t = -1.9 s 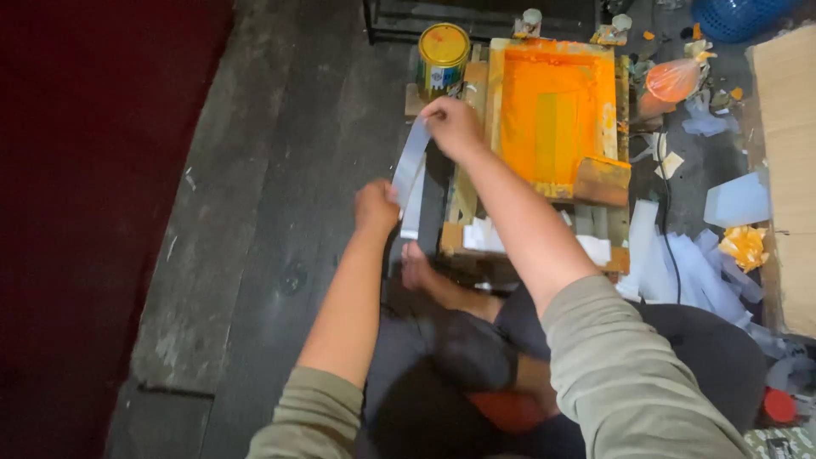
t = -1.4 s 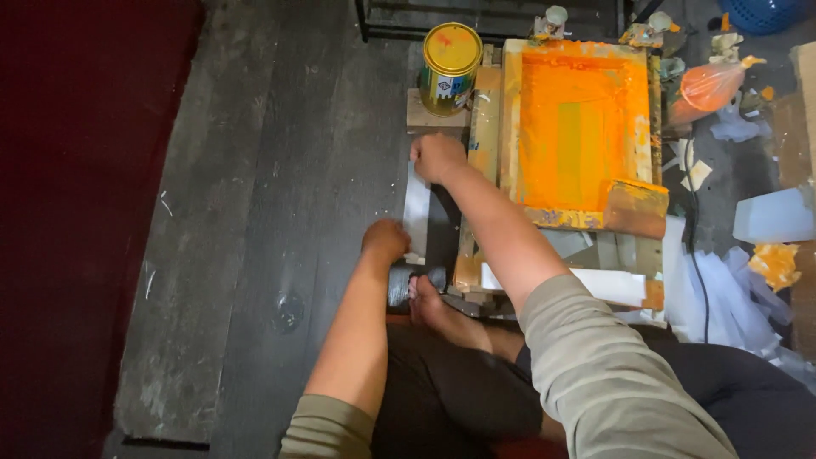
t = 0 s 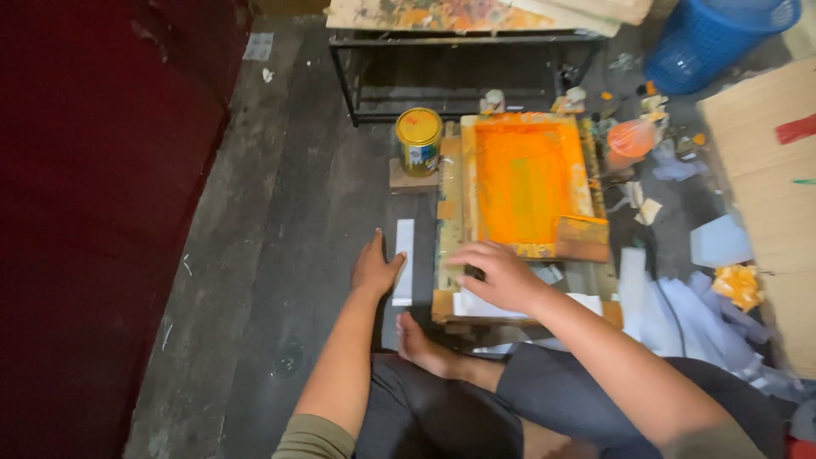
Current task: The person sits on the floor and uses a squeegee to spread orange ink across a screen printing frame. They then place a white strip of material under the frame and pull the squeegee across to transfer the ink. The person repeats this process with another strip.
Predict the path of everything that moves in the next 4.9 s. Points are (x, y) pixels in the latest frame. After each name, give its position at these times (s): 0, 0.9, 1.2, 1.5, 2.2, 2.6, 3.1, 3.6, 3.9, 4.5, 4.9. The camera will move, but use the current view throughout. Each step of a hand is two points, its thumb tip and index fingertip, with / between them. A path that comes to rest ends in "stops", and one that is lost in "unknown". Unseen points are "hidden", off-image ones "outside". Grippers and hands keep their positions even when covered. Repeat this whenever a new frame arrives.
translucent white strip: hidden (523, 304) (524, 304) (527, 303) (538, 290) (556, 260) (529, 253) (533, 251) (558, 264) (602, 285) (606, 278)
left hand: (402, 253)/(376, 232) (493, 312)/(490, 283) (492, 314)/(489, 285) (494, 314)/(488, 286) (501, 302)/(498, 276) (501, 261)/(491, 240) (478, 255)/(470, 249) (473, 252)/(470, 246) (489, 258)/(487, 250) (528, 275)/(530, 268) (531, 280)/(529, 278)
right hand: (462, 276)/(448, 265) (562, 327)/(552, 296) (565, 321)/(557, 297) (569, 318)/(558, 297) (580, 303)/(565, 276) (599, 281)/(617, 225) (578, 255)/(570, 233) (580, 250)/(567, 232) (556, 273)/(547, 243) (549, 277)/(531, 257) (550, 275)/(535, 259)

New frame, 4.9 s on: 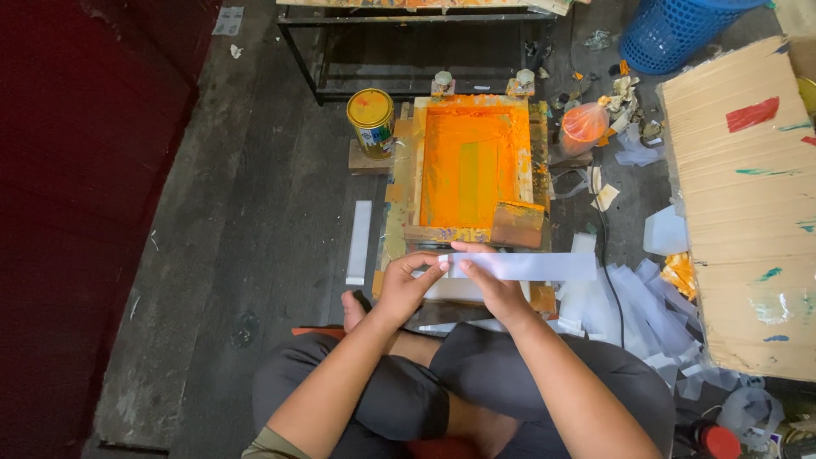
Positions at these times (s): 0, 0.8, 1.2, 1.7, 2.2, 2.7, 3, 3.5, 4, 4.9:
translucent white strip: (518, 266) (477, 247) (449, 235) (448, 235) (440, 236) (408, 257) (401, 266) (439, 241) (456, 233) (457, 229)
left hand: (450, 266)/(449, 264) (406, 237)/(410, 240) (383, 226)/(386, 231) (383, 225)/(387, 228) (390, 228)/(400, 213) (461, 254)/(453, 241) (467, 268)/(450, 257) (419, 237)/(408, 235) (399, 228)/(397, 225) (391, 231)/(396, 227)
right hand: (462, 263)/(453, 246) (493, 244)/(488, 233) (507, 237)/(500, 226) (509, 238)/(503, 220) (509, 239)/(500, 223) (466, 262)/(453, 249) (460, 268)/(449, 254) (507, 242)/(500, 229) (523, 236)/(518, 221) (531, 229)/(525, 230)

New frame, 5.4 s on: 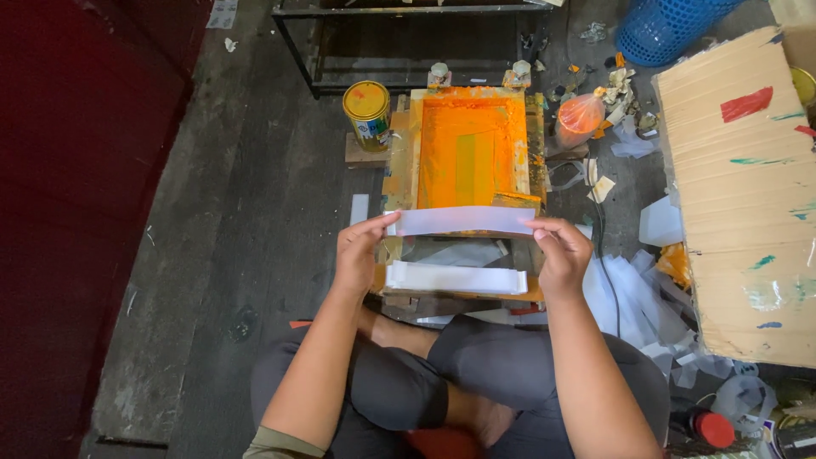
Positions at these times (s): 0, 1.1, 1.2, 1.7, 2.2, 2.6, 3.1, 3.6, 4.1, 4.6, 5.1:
translucent white strip: (459, 221) (486, 242) (495, 249) (502, 260) (494, 249) (458, 232) (448, 224) (442, 225) (418, 241) (406, 262) (409, 255)
left hand: (383, 228)/(391, 211) (424, 242)/(419, 224) (429, 249)/(427, 230) (449, 267)/(453, 252) (428, 245)/(424, 232) (400, 224)/(391, 213) (391, 221)/(383, 212) (380, 219)/(370, 202) (428, 240)/(442, 219) (467, 253)/(457, 248) (460, 248)/(432, 254)
right hand: (535, 228)/(527, 222) (479, 252)/(475, 221) (472, 254)/(469, 221) (458, 257)/(449, 237) (477, 246)/(469, 233) (497, 234)/(491, 219) (510, 226)/(503, 212) (510, 226)/(507, 215) (484, 240)/(480, 229) (456, 258)/(450, 247) (462, 254)/(456, 243)

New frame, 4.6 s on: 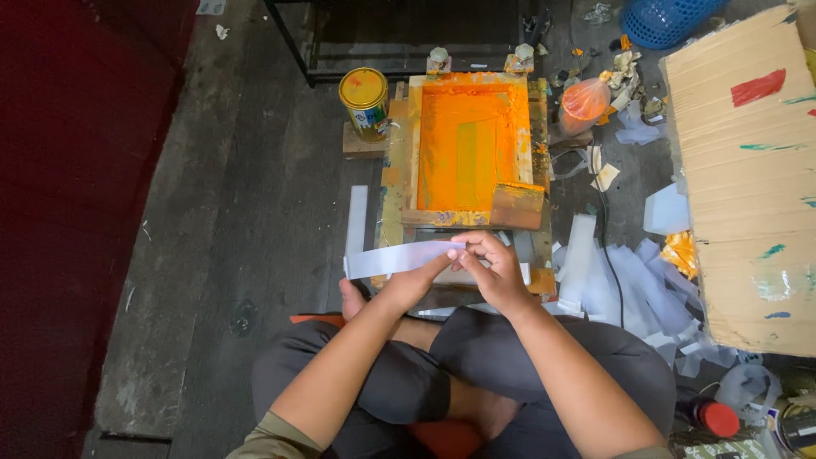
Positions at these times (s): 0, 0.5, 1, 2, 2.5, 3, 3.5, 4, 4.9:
translucent white strip: (405, 258) (408, 251) (424, 234) (442, 222) (460, 214) (468, 222) (470, 219) (462, 240) (460, 238)
wooden screen printing frame with orange ink: (468, 149) (468, 149) (468, 149) (468, 149) (468, 149) (468, 149) (468, 149) (468, 149) (468, 127)
wooden squeegee: (518, 205) (518, 205) (518, 205) (518, 205) (518, 205) (518, 205) (518, 205) (518, 205) (533, 163)
left hand: (468, 248)/(458, 242) (460, 243)/(432, 248) (422, 231)/(392, 232) (385, 213)/(388, 209) (405, 228)/(400, 214) (476, 287)/(475, 262) (468, 283)/(467, 248) (463, 282)/(464, 248) (435, 296)/(443, 261)
right hand: (457, 253)/(451, 241) (463, 249)/(457, 237) (491, 234)/(488, 220) (507, 226)/(505, 212) (525, 191)/(524, 174) (467, 150)/(458, 131) (477, 146)/(470, 127) (496, 244)/(493, 185) (513, 187)/(519, 158)

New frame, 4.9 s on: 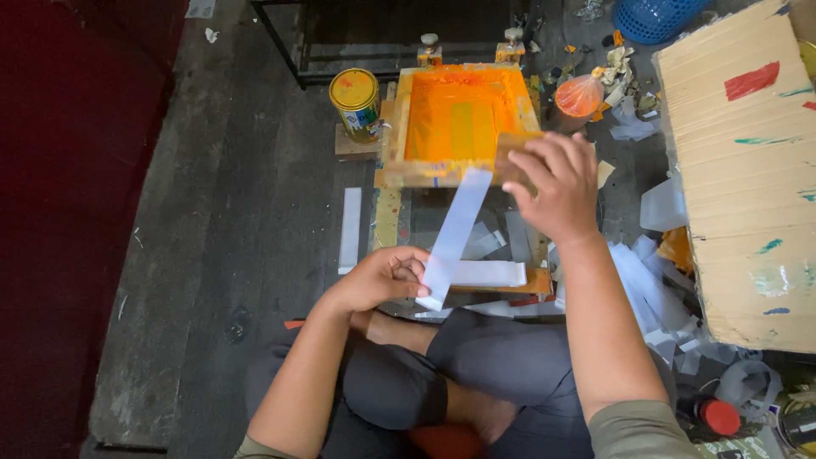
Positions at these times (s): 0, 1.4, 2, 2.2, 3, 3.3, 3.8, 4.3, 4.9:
translucent white strip: (454, 237) (462, 178) (463, 179) (463, 178) hidden hidden hidden hidden hidden
wooden screen printing frame with orange ink: (460, 125) (463, 99) (463, 99) (463, 99) (460, 151) stops
wooden squeegee: (523, 159) (551, 75) (547, 77) (546, 75) (517, 201) (521, 214) (473, 135) (459, 142) (462, 183)
left hand: (429, 296)/(438, 261) (482, 257)/(470, 228) (478, 260)/(463, 230) (480, 259)/(466, 230) (426, 223)/(412, 206) (402, 236)/(403, 222) (407, 215)/(417, 207) (399, 206)/(413, 206) (411, 218)/(414, 210)
right hand: (507, 184)/(512, 155) (514, 138)/(518, 109) (513, 138)/(518, 109) (513, 138)/(519, 109) (490, 230)/(479, 176) (490, 230)/(487, 188) (467, 154)/(458, 153) (450, 171)/(441, 143) (459, 197)/(457, 197)

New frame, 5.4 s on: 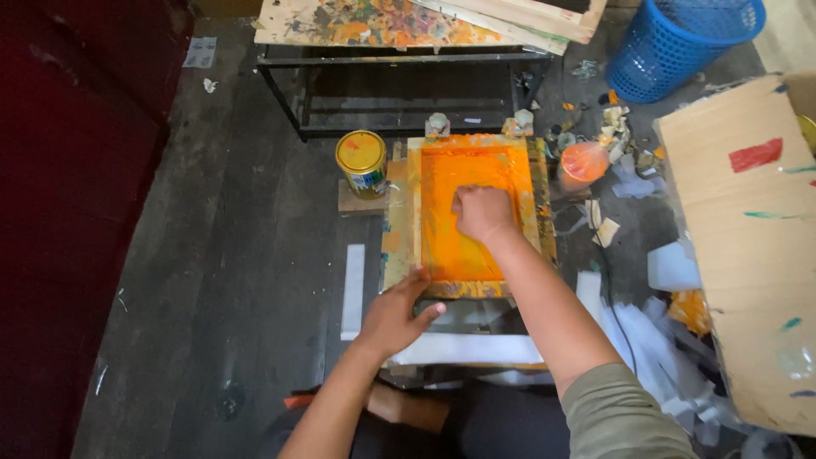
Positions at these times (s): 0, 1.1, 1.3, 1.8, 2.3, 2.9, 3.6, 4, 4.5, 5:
wooden squeegee: (477, 209) (483, 244) (481, 213) (476, 215) (485, 269) (475, 205) (481, 276) (482, 261) (477, 207) (478, 255)
left hand: (447, 307)/(432, 282) (427, 296)/(424, 281) (426, 290)/(424, 280) (424, 285)/(423, 278) (423, 294)/(423, 283) (420, 282)/(422, 275) stops
right hand: (463, 212)/(462, 204) (468, 245)/(470, 245) (463, 214)/(468, 216) (468, 232)/(461, 211) (470, 282)/(465, 272) (460, 213)/(462, 210) (473, 284)/(467, 287) (463, 268)/(467, 269) (462, 215)/(462, 203) (463, 274)/(457, 251)

